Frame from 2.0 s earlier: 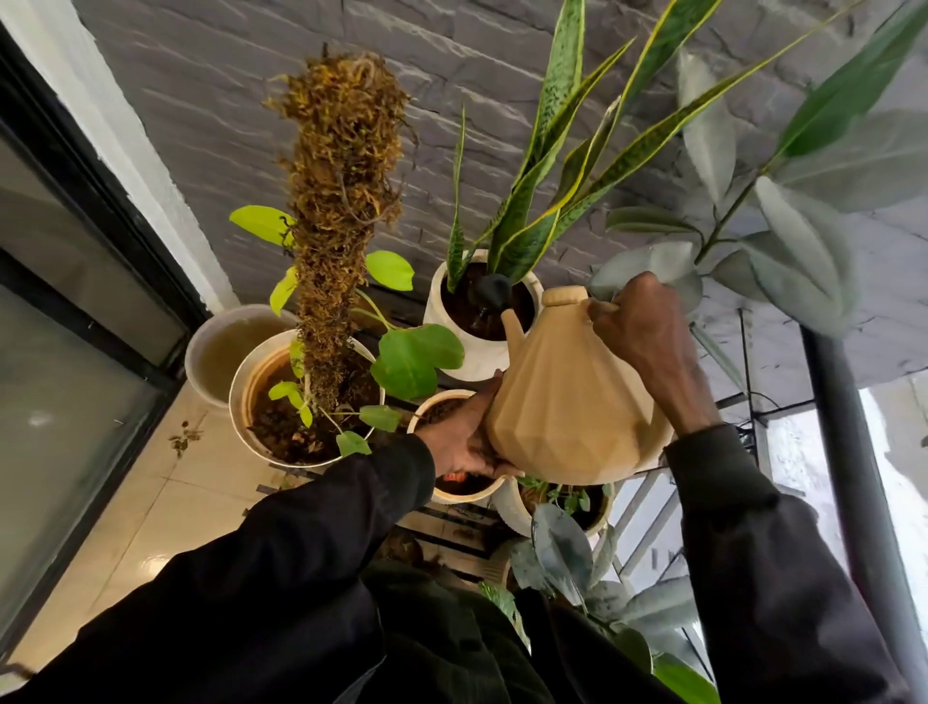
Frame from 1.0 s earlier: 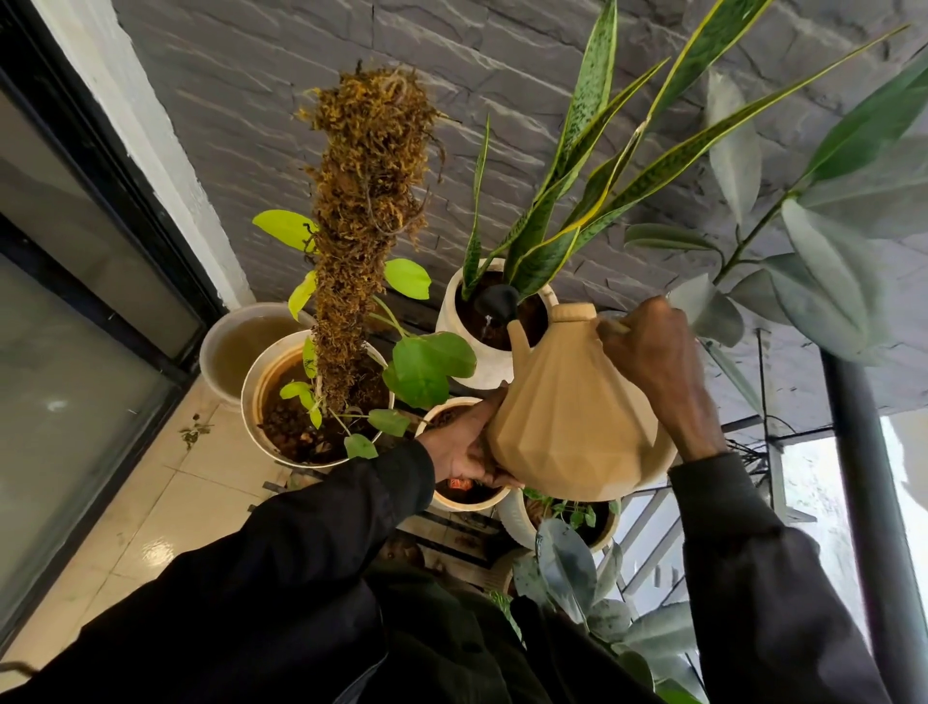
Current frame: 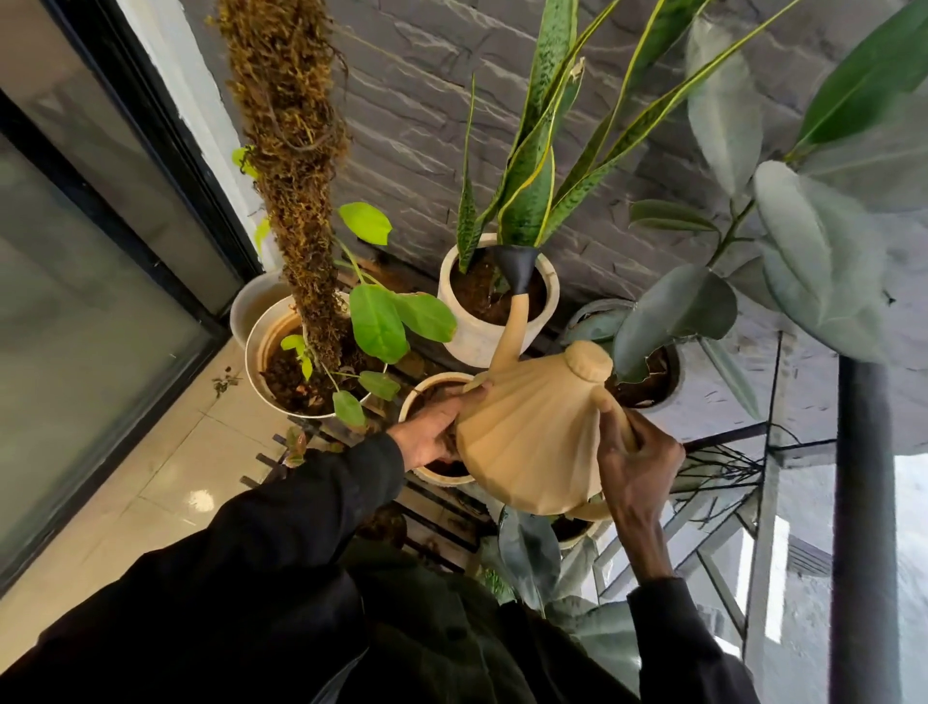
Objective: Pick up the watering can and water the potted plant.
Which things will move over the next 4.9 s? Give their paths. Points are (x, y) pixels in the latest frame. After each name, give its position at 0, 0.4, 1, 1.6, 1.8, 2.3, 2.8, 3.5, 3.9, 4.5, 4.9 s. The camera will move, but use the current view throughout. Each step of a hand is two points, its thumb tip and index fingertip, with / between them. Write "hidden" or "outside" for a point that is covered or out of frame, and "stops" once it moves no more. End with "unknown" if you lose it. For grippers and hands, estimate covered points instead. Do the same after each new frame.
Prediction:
beige watering can: (539, 430) (541, 452) (512, 531) (486, 514) (484, 512) (487, 520) (483, 540) (439, 546) (377, 536) (327, 475) (323, 471)
left hand: (500, 383)/(488, 394) (500, 403)/(481, 411) (460, 498)/(450, 518) (440, 487)/(430, 521) (439, 487)/(426, 522) (440, 496)/(432, 524) (438, 507)/(423, 522) (409, 502)/(398, 492) (333, 505)/(340, 508) (275, 466)/(287, 497) (271, 460)/(287, 494)
right hand: (598, 404)/(595, 428) (602, 430)/(617, 464) (547, 469)/(564, 494) (514, 454)/(523, 478) (511, 453)/(524, 476) (520, 458)/(531, 481) (525, 500)/(534, 536) (493, 526)/(502, 558) (420, 490)/(427, 531) (320, 400)/(344, 417) (306, 396)/(336, 404)

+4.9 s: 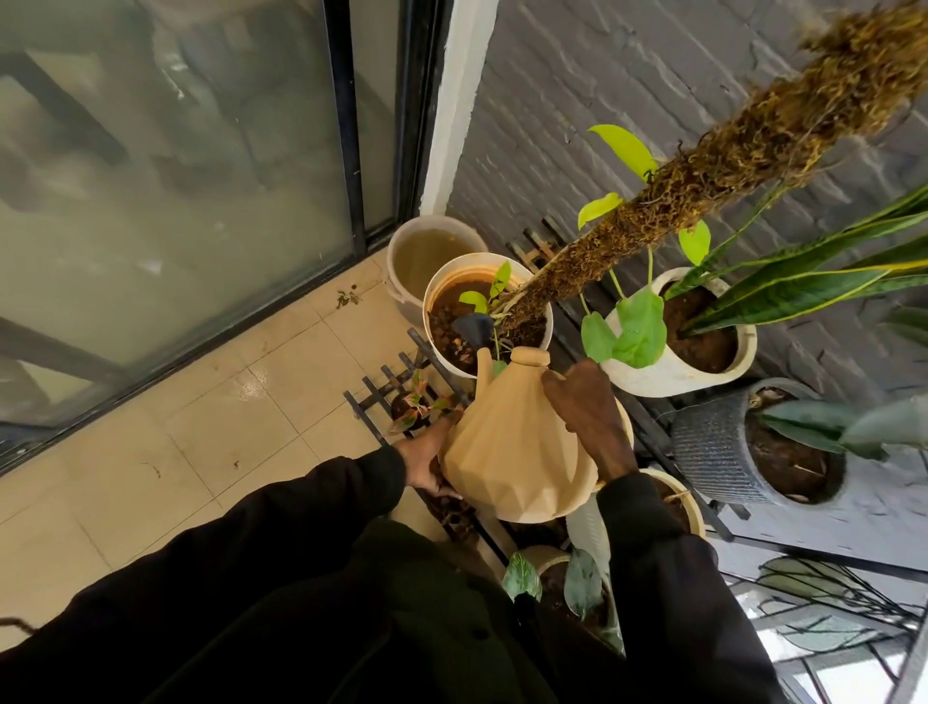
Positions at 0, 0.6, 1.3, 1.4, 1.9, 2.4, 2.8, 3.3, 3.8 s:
beige watering can: (516, 440) (511, 435) (498, 456) (498, 458) (500, 455) (497, 469) (461, 520) (430, 599) (437, 591)
left hand: (466, 409)/(454, 440) (468, 403)/(450, 429) (460, 410)/(445, 430) (461, 411)/(445, 423) (468, 414)/(452, 414) (464, 437)/(450, 428) (436, 487)/(428, 477) (415, 551)/(400, 541) (423, 536)/(412, 545)
right hand: (544, 370)/(560, 387) (541, 363)/(560, 373) (546, 423)/(545, 455) (548, 429)/(547, 466) (552, 452)/(546, 479) (554, 479)/(541, 497) (518, 543)/(513, 566) (479, 598)/(469, 627) (483, 570)/(470, 595)

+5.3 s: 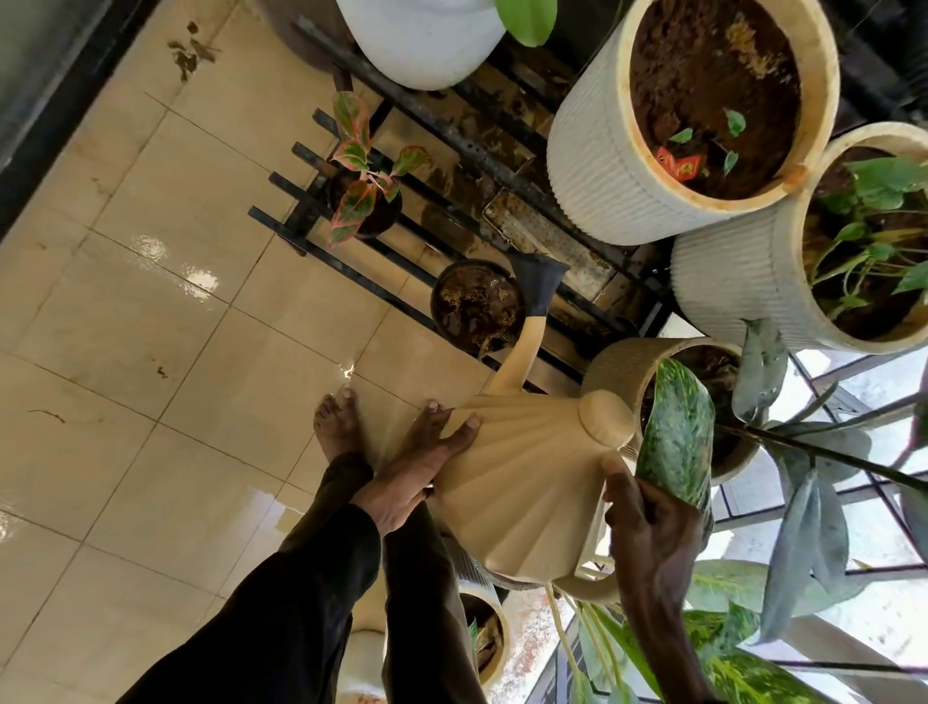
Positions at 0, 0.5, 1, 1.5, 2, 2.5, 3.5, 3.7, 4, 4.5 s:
beige watering can: (529, 483) (487, 444) (438, 399) (381, 346) (377, 343) (388, 349) (353, 515) (345, 696) outside outside

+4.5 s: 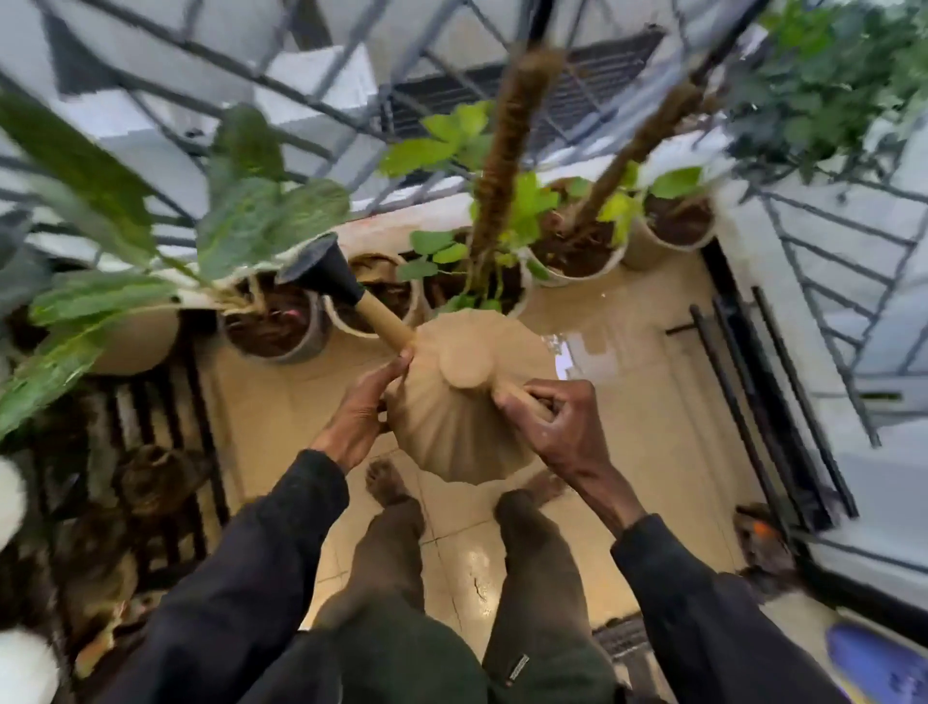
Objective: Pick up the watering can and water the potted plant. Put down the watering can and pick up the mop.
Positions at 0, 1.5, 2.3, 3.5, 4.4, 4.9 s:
beige watering can: (467, 392) (805, 401) (791, 387) stops
grey and orange mop: (856, 559) (856, 559) (856, 559) outside outside outside
left hand: (412, 355)/(423, 359) (824, 370)/(798, 370) (845, 364)/(792, 352) outside outside outside
right hand: (498, 389)/(519, 423) (869, 418)/(860, 420) (842, 413)/(853, 409) outside outside outside

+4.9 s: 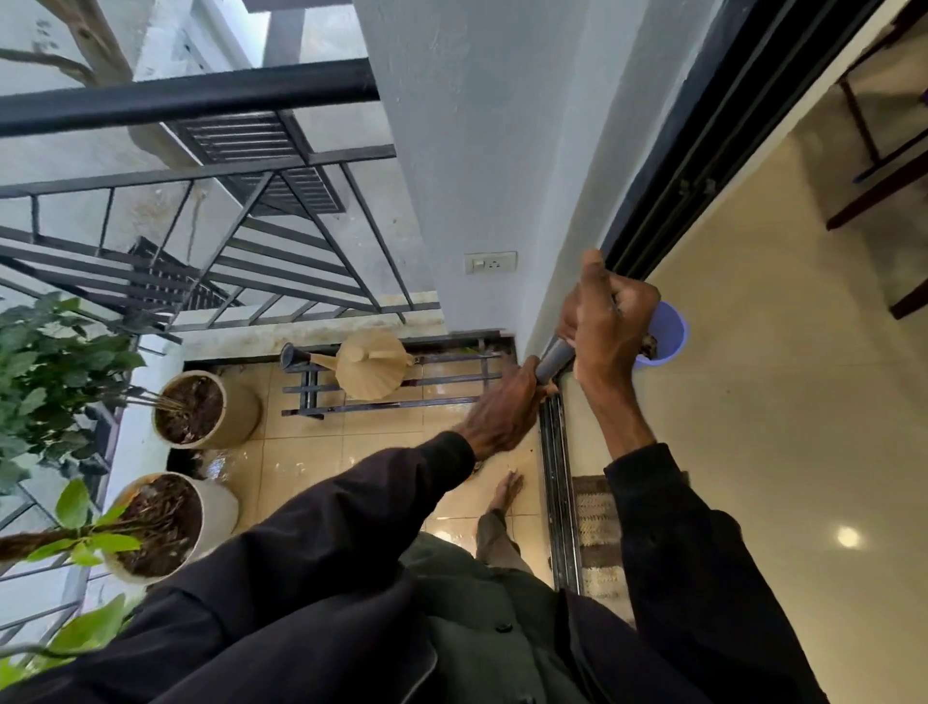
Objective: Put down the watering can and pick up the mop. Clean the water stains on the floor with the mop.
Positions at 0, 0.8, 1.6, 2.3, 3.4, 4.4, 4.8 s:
grey and orange mop: (548, 369) (458, 426) (436, 473) (489, 414) (416, 409) (361, 418) (335, 419)
left hand: (551, 388)/(546, 372) (392, 456)/(394, 442) (349, 508)/(353, 497) (434, 434)/(435, 431) (353, 428)/(352, 422) (274, 440)/(272, 436) (243, 445)/(243, 438)
right hand: (583, 252)/(578, 312) (364, 413)/(324, 482) (263, 470)/(231, 557) (417, 391)/(401, 454) (303, 390)/(286, 444) (181, 422)/(135, 473) (147, 390)/(110, 441)

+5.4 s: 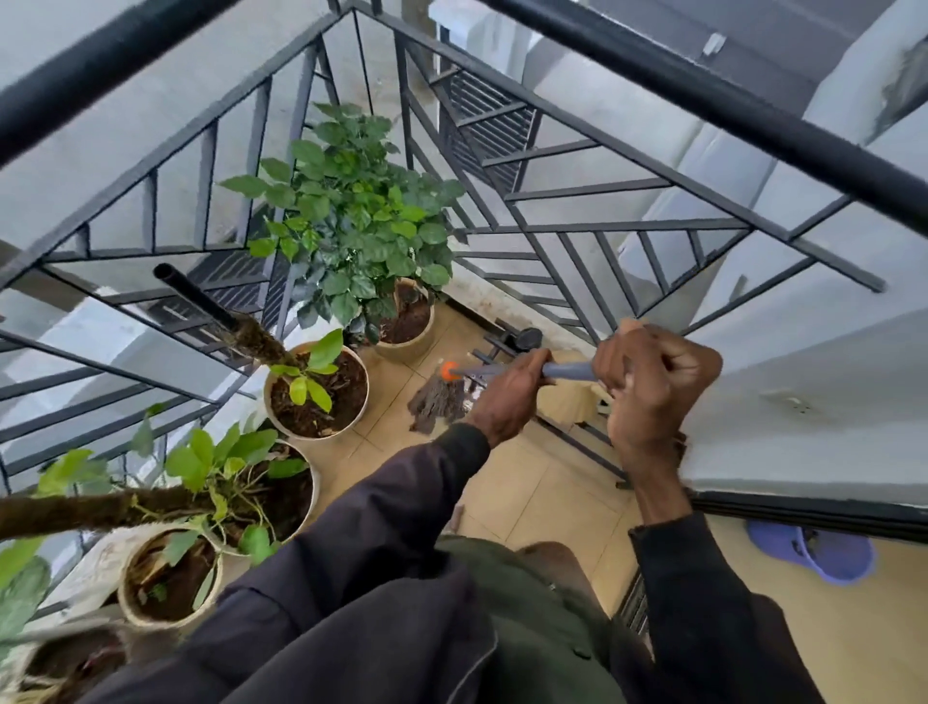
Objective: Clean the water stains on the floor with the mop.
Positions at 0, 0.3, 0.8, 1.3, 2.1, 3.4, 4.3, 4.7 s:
grey and orange mop: (536, 372) (512, 334) (530, 299) (578, 216) (562, 193) (429, 323) (451, 373) (429, 307)
left hand: (539, 378)/(546, 372) (519, 349)/(527, 343) (533, 310)/(529, 305) (569, 250)/(576, 236) (561, 213)/(559, 211) (442, 329)/(439, 320) (468, 365)/(459, 371) (447, 308)/(445, 306)
right hand: (616, 323)/(619, 369) (563, 302)/(552, 342) (595, 195)/(610, 226) (650, 107)/(668, 131) (631, 77)/(638, 98) (472, 256)/(476, 290) (513, 232)/(531, 265) (484, 208)/(494, 241)

